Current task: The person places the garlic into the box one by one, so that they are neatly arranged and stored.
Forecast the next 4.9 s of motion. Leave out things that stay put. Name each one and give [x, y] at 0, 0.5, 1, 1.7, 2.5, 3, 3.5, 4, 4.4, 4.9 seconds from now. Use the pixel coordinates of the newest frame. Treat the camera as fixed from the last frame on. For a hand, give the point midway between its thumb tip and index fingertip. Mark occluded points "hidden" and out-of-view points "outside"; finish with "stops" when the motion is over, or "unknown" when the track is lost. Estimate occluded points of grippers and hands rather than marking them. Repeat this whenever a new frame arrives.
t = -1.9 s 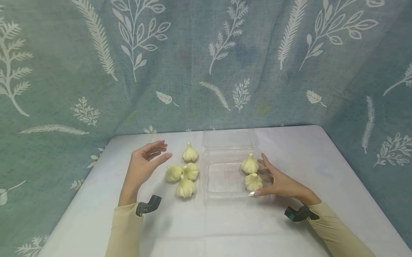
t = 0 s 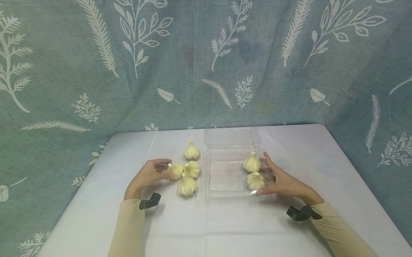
garlic bulb: [176, 171] [176, 170] [174, 169] [172, 166] [171, 161] [173, 156] [180, 151] [189, 147] [200, 146] [213, 147]
left hand: [166, 168] [166, 169] [164, 167] [162, 165] [161, 159] [163, 155] [168, 150] [178, 146] [189, 145] [202, 146]

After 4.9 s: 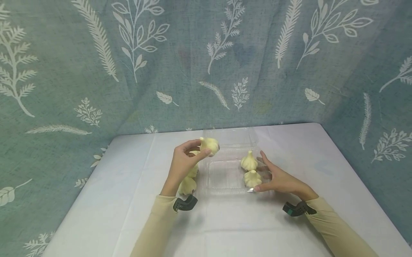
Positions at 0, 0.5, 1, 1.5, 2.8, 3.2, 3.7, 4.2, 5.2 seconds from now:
garlic bulb: [209, 146] [218, 148] [223, 151] [228, 155] [231, 163] [232, 164] stops
left hand: [199, 146] [207, 147] [213, 150] [218, 154] [223, 162] [223, 163] [224, 165] [224, 164] [217, 153]

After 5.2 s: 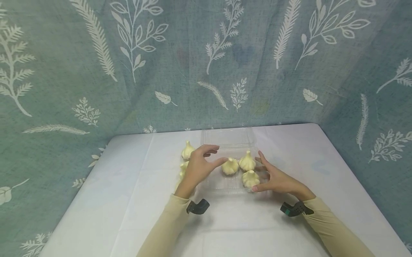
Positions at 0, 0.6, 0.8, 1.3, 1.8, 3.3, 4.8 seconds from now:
garlic bulb: [178, 185] [178, 185] [178, 185] [178, 185] [178, 185] [184, 181] [183, 178]
left hand: [215, 153] [193, 150] [182, 151] [161, 160] [163, 172] [175, 184] [174, 181]

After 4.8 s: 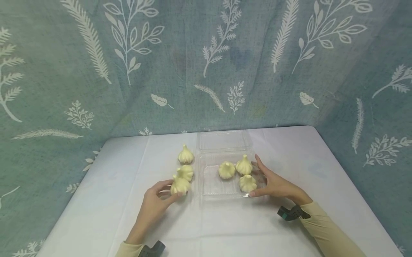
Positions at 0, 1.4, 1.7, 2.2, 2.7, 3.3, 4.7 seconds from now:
garlic bulb: [180, 186] [193, 174] [199, 171] [207, 168] [215, 168] [223, 171] [228, 178]
left hand: [171, 186] [183, 176] [189, 172] [198, 170] [205, 169] [213, 173] [219, 178]

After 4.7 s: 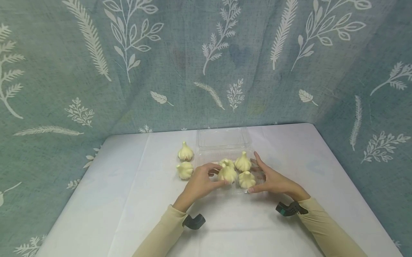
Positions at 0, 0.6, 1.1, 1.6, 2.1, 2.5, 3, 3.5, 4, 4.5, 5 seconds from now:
left hand: [218, 175] [219, 177] [220, 178] [220, 179] [221, 181] [220, 181] [221, 180] [213, 170] [191, 153] [169, 143] [162, 143]

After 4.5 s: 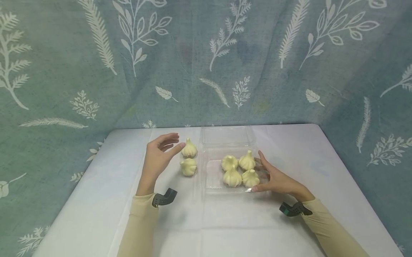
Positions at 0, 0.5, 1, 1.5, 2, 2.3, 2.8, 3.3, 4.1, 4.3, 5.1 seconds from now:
garlic bulb: [189, 150] [189, 150] [189, 150] [189, 150] [189, 150] [189, 150] [189, 149] [189, 150] [184, 148] [182, 146] [179, 142]
left hand: [174, 139] [167, 139] [168, 143] [170, 148] [174, 150] [177, 150] [179, 150] [179, 150] [174, 148] [173, 147] [169, 143]

